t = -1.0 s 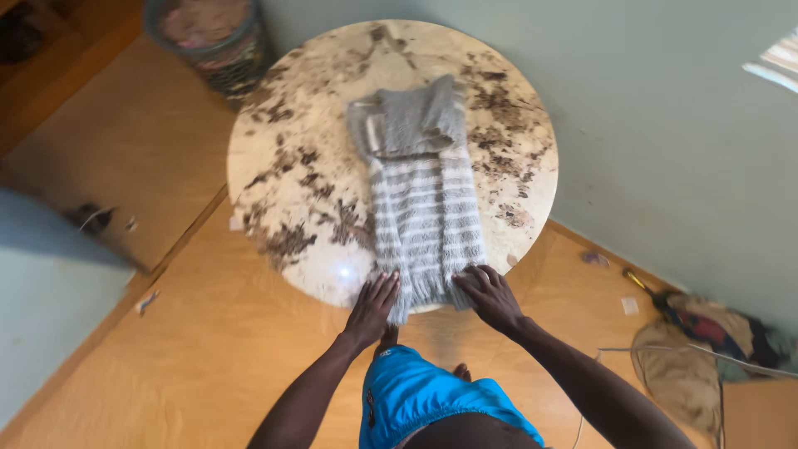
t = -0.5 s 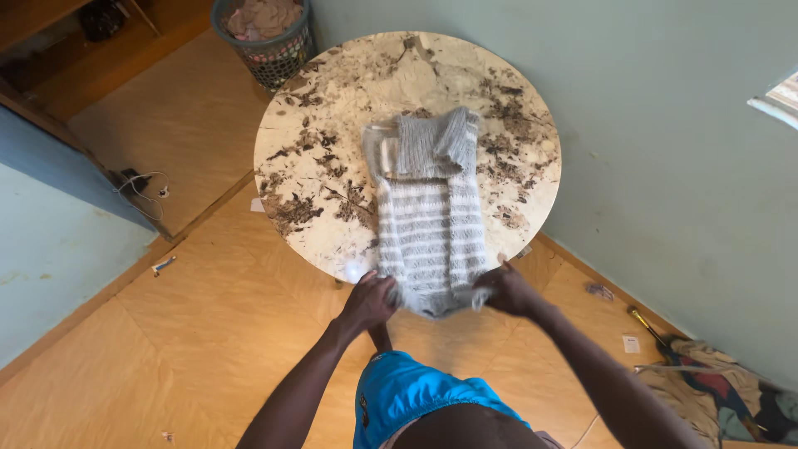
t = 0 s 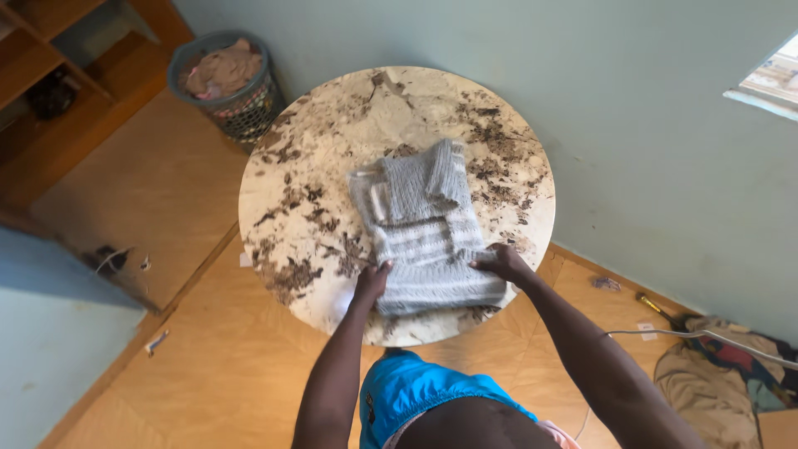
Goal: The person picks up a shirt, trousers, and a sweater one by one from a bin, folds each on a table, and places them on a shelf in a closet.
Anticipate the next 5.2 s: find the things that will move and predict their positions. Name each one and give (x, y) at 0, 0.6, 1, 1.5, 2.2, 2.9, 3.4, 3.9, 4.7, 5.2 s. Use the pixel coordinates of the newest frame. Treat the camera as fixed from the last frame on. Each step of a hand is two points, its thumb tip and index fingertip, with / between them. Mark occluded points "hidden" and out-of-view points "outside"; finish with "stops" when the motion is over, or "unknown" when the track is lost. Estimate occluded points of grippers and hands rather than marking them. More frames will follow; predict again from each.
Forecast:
grey and white striped sweater: (425, 231) (420, 238) (427, 234) (439, 264) (429, 237) (425, 227) (433, 235) (425, 289) (218, 327) (128, 279)
left hand: (393, 258)/(388, 273) (401, 282)/(391, 269) (407, 318)/(412, 290) (424, 348)/(415, 327) (366, 210)/(360, 209) (383, 225)/(355, 219) (402, 242)/(383, 253) (382, 309)/(383, 305) (157, 381)/(171, 368) (61, 332)/(72, 325)
right hand: (474, 266)/(485, 254) (463, 270)/(466, 235) (480, 315)/(464, 278) (515, 320)/(504, 301) (446, 175)/(459, 155) (442, 202)/(476, 174) (451, 217)/(458, 221) (456, 264)/(449, 261) (237, 282)/(241, 283) (139, 233)/(152, 243)

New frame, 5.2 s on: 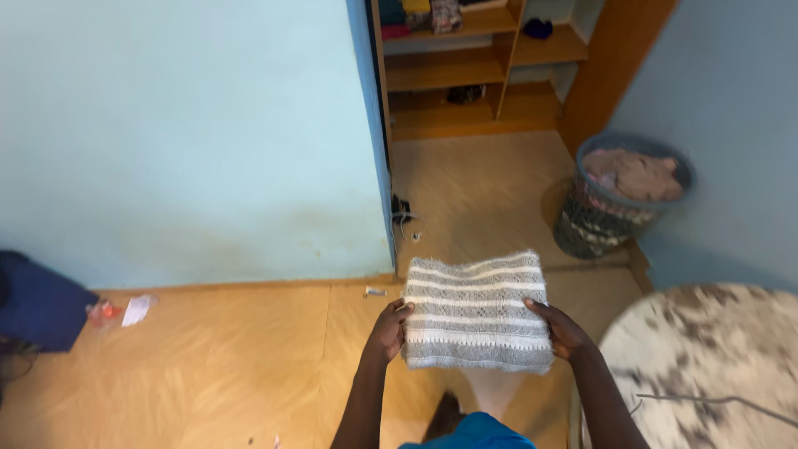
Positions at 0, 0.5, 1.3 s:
grey and white striped sweater: (478, 314) (470, 211) (459, 88)
left hand: (410, 304)/(411, 299) (417, 210)/(423, 210) (415, 86)/(422, 86)
right hand: (530, 301)/(513, 302) (514, 194)/(501, 205) (494, 71)/(486, 87)

